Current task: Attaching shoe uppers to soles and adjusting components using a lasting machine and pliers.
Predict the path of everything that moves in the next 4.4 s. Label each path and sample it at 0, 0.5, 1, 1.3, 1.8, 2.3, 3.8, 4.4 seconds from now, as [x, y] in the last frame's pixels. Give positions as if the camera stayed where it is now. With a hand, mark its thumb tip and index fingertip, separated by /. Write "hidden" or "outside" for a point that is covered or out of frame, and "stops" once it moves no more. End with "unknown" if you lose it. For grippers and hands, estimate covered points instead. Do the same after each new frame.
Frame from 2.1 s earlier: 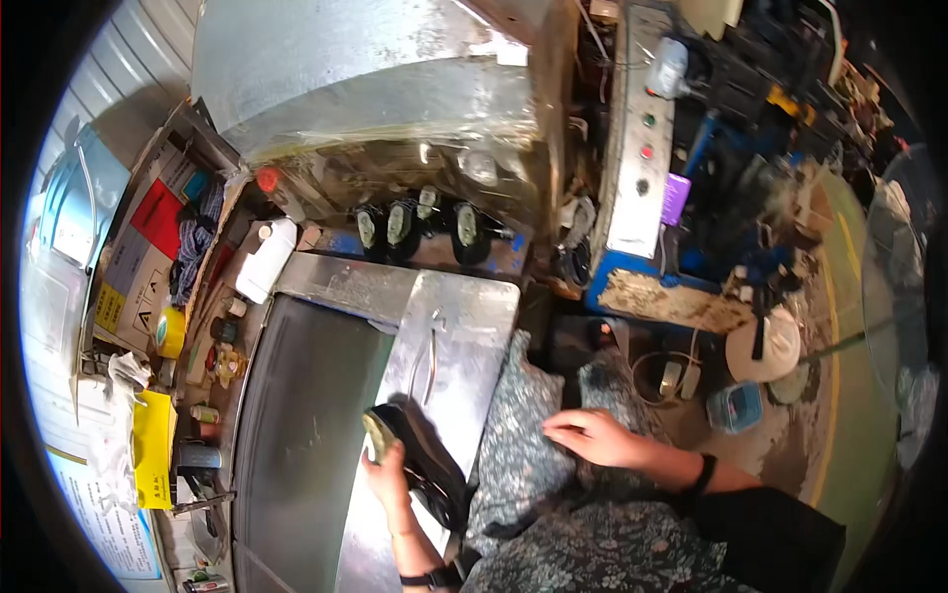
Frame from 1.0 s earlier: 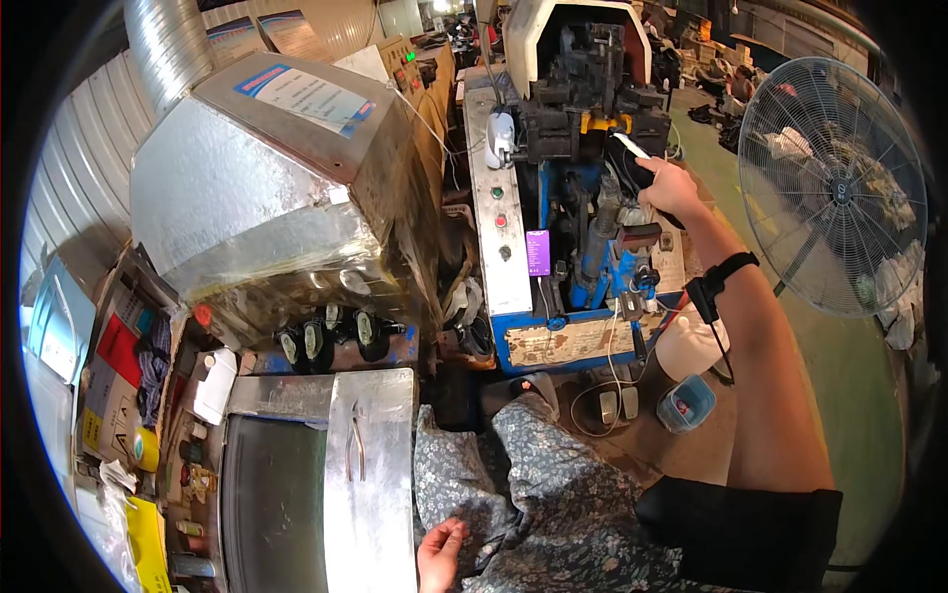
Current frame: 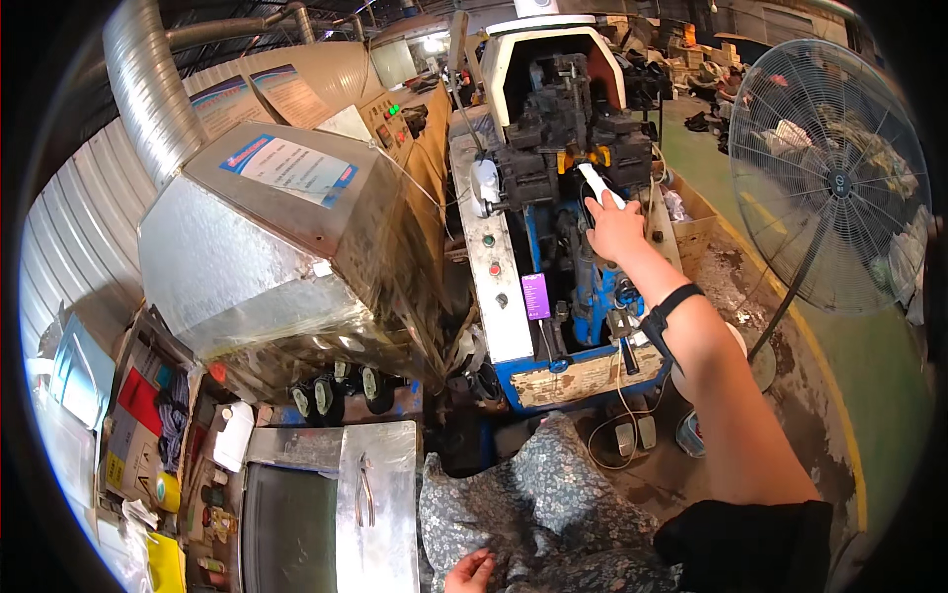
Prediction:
black patent shoe with white insole: [601, 196] [595, 181] hidden hidden hidden hidden [630, 241] [630, 241]
black patent shoe with white insole: hidden hidden hidden hidden hidden outside [470, 587] [474, 581]
left hand: [484, 561]/[483, 551] [470, 570]/[472, 562] outside unknown
right hand: [594, 234]/[591, 200] [593, 210]/[585, 184] [545, 303]/[533, 293] [544, 454]/[536, 446] [502, 473]/[498, 466] [487, 508]/[483, 503] [458, 556]/[442, 538] [489, 560]/[483, 538]

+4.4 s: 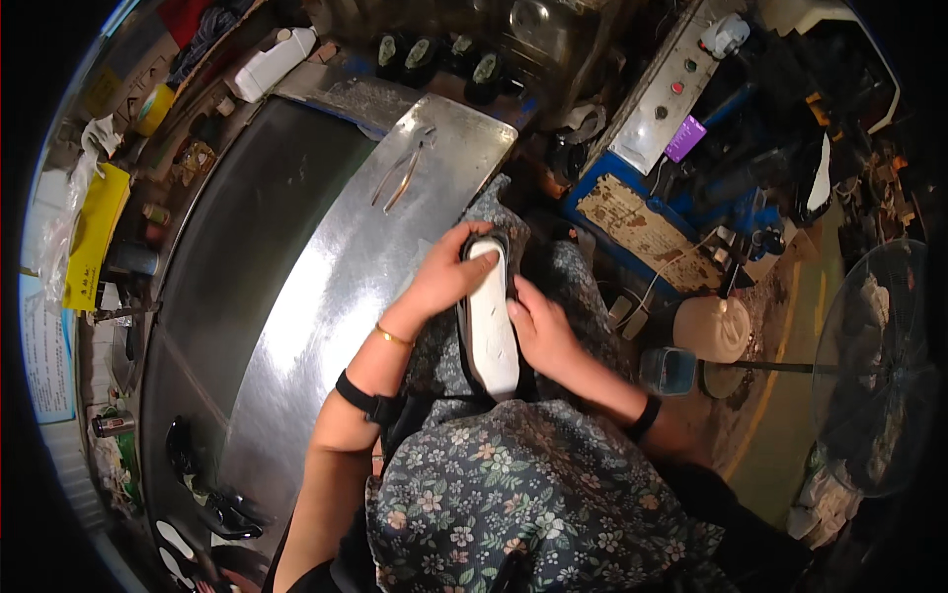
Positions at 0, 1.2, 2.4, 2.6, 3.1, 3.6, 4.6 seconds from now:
black patent shoe with white insole: [813, 181] [813, 181] [813, 181] [813, 181] [813, 181] [813, 181] [614, 211]
black patent shoe with white insole: [490, 319] [501, 320] [450, 317] [458, 317] [473, 318] [468, 303] [346, 281]
left hand: [494, 256]/[489, 233] [492, 267]/[488, 238] [446, 262]/[436, 268] [444, 307]/[423, 310] [470, 220]/[447, 254] [450, 338]/[449, 318] [472, 175]/[508, 173]
right hand: [509, 306]/[517, 276] [526, 302]/[518, 273] [457, 304]/[479, 281] [468, 308]/[487, 279] [482, 216]/[485, 228] [477, 194]/[469, 209] [594, 319]/[634, 264]

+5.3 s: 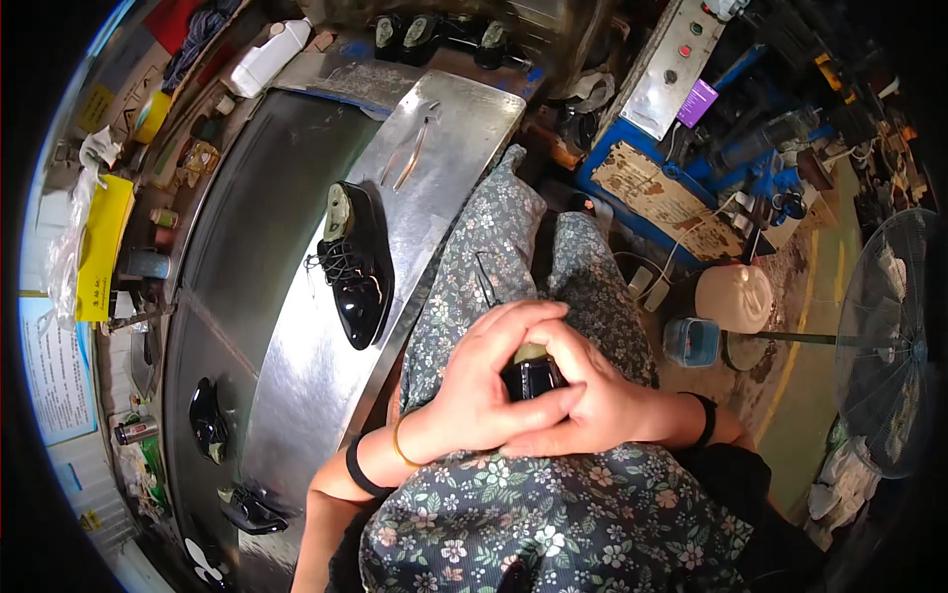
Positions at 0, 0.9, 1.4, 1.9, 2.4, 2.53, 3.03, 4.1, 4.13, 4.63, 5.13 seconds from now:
black patent shoe with white insole: [530, 378] [517, 279] [503, 276] [492, 277] [456, 286] [459, 286] [479, 274] [479, 278] [476, 278] [478, 278] [530, 184]
black patent shoe with white insole: [355, 267] [355, 267] [355, 267] [355, 267] [355, 267] [355, 267] [355, 267] [355, 267] [355, 267] [355, 267] [359, 248]
metal lasting pliers: [410, 147] [410, 147] [410, 147] [410, 147] [420, 138] [420, 137] [434, 187] [434, 208] [435, 199] [415, 187] [420, 183]
left hand: [563, 388]/[540, 311] [501, 196]/[507, 179] [490, 220]/[487, 194] [472, 222]/[468, 196] [454, 262]/[407, 218] [455, 259]/[412, 215] [471, 244]/[418, 211] [463, 243]/[426, 211] [461, 243]/[425, 210] [482, 261]/[426, 205] [360, 241]/[323, 217]
right hand: [512, 444]/[510, 334] [511, 180]/[494, 189] [481, 201]/[473, 199] [478, 196]/[468, 197] [403, 171]/[426, 157] [430, 171]/[441, 155] [414, 186]/[446, 198] [455, 217]/[475, 219] [453, 214]/[473, 215] [419, 176]/[452, 179] [611, 160]/[577, 154]

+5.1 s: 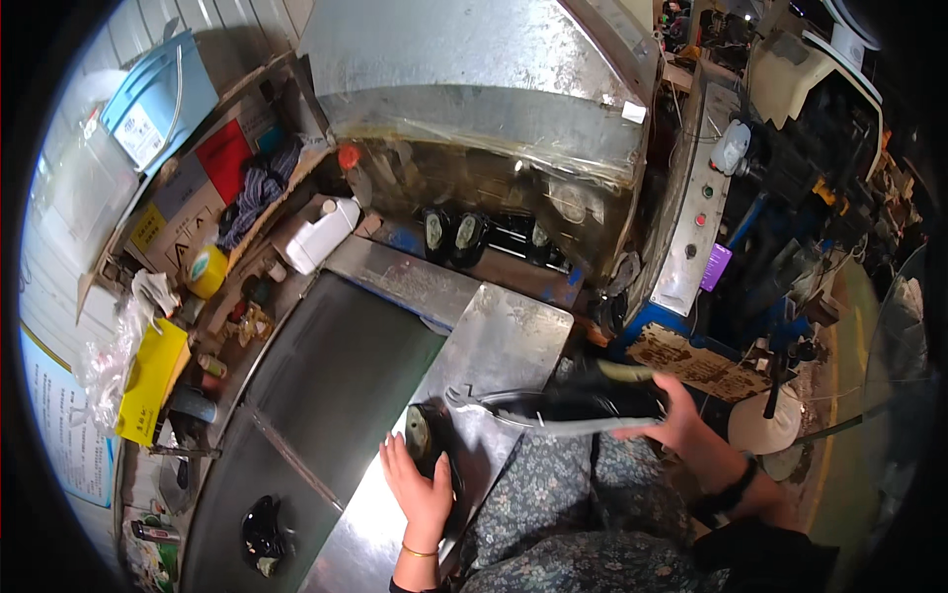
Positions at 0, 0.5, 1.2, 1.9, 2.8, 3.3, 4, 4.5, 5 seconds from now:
black patent shoe with white insole: [585, 403] [489, 247] stops
black patent shoe with white insole: [432, 457] [441, 460] [844, 245] [830, 251] [835, 217] hidden hidden [830, 276] [830, 276]
black patent shoe with white insole: [264, 535] [264, 535] [264, 535] [264, 535] [264, 535] [264, 535] [252, 498] [502, 526] [618, 525]
left hand: [440, 459]/[405, 437] [416, 443]/[412, 434] [513, 491]/[515, 485] unknown
right hand: [654, 382]/[624, 375] [465, 483]/[457, 420] [832, 279]/[846, 242] [805, 284]/[822, 252] [816, 237]/[827, 210] [794, 262]/[792, 233] [690, 447]/[691, 440] [500, 424]/[500, 400] [573, 470]/[570, 445]

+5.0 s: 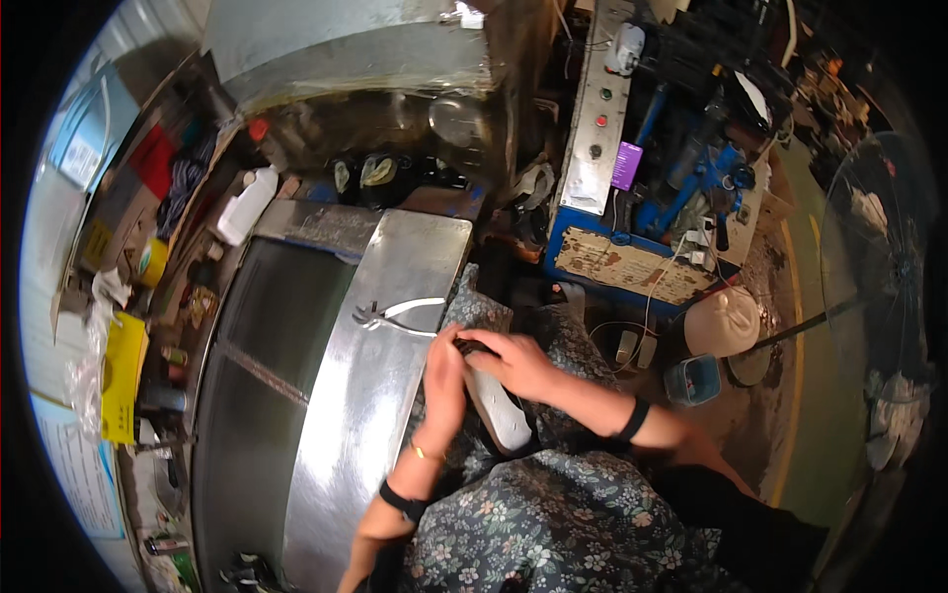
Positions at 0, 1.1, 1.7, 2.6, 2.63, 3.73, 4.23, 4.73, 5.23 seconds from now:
black patent shoe with white insole: [748, 104] [748, 104] [748, 104] [748, 104] [748, 104] [753, 126] [479, 354] [471, 287] [406, 190]
black patent shoe with white insole: [493, 397] [484, 383] [459, 375] [472, 380] [472, 382] [357, 374] [357, 374] [349, 374] [399, 329]
left hand: [457, 351]/[457, 332] [427, 333]/[449, 314] [439, 388]/[431, 397] [490, 424]/[459, 393] [488, 425]/[463, 396] [489, 391]/[488, 371] [458, 319]/[467, 318] [363, 387]/[327, 378] [394, 359]/[384, 339]
right hand: [475, 363]/[468, 338] [496, 384]/[498, 363] [466, 382]/[482, 352] [464, 292]/[451, 307] [463, 291]/[450, 307] [742, 173]/[760, 142] [561, 363]/[536, 305] [513, 281]/[500, 261] [430, 358]/[421, 313]

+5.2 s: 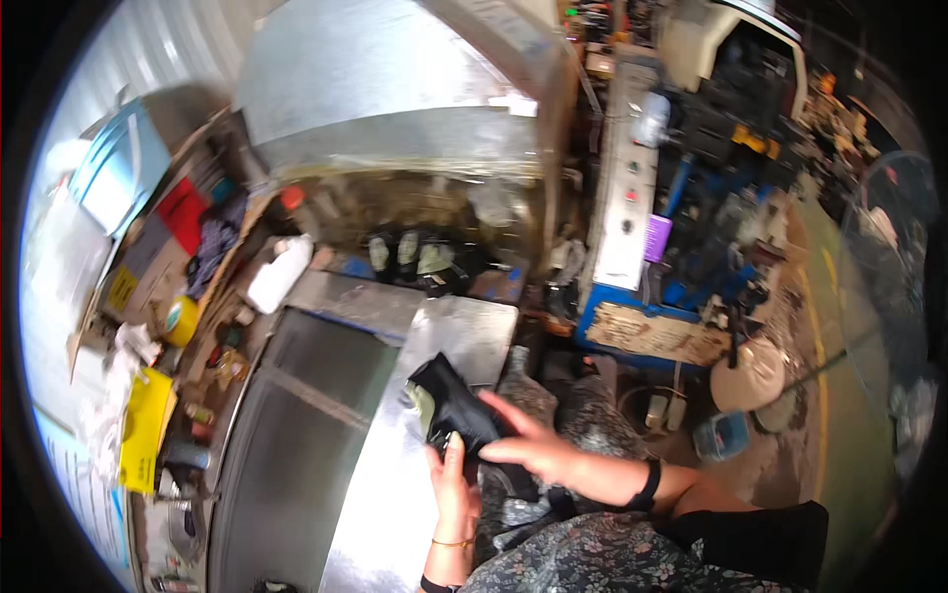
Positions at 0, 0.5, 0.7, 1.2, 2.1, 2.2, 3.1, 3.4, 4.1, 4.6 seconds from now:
black patent shoe with white insole: [467, 423] [781, 186] [779, 193] [774, 194] hidden hidden [774, 167] stops
black patent shoe with white insole: outside outside outside outside outside outside [424, 470] [545, 495] [539, 476] [546, 480]
left hand: [452, 446]/[438, 425] [499, 482]/[501, 470] [506, 481]/[510, 473] [535, 472]/[533, 465] outside outside [490, 468]/[475, 443] [511, 460]/[497, 432] [502, 455]/[496, 411] [523, 440]/[513, 415]
right hand: [494, 447]/[479, 402] [768, 218]/[777, 181] [771, 216]/[773, 183] [742, 225]/[758, 191] unknown

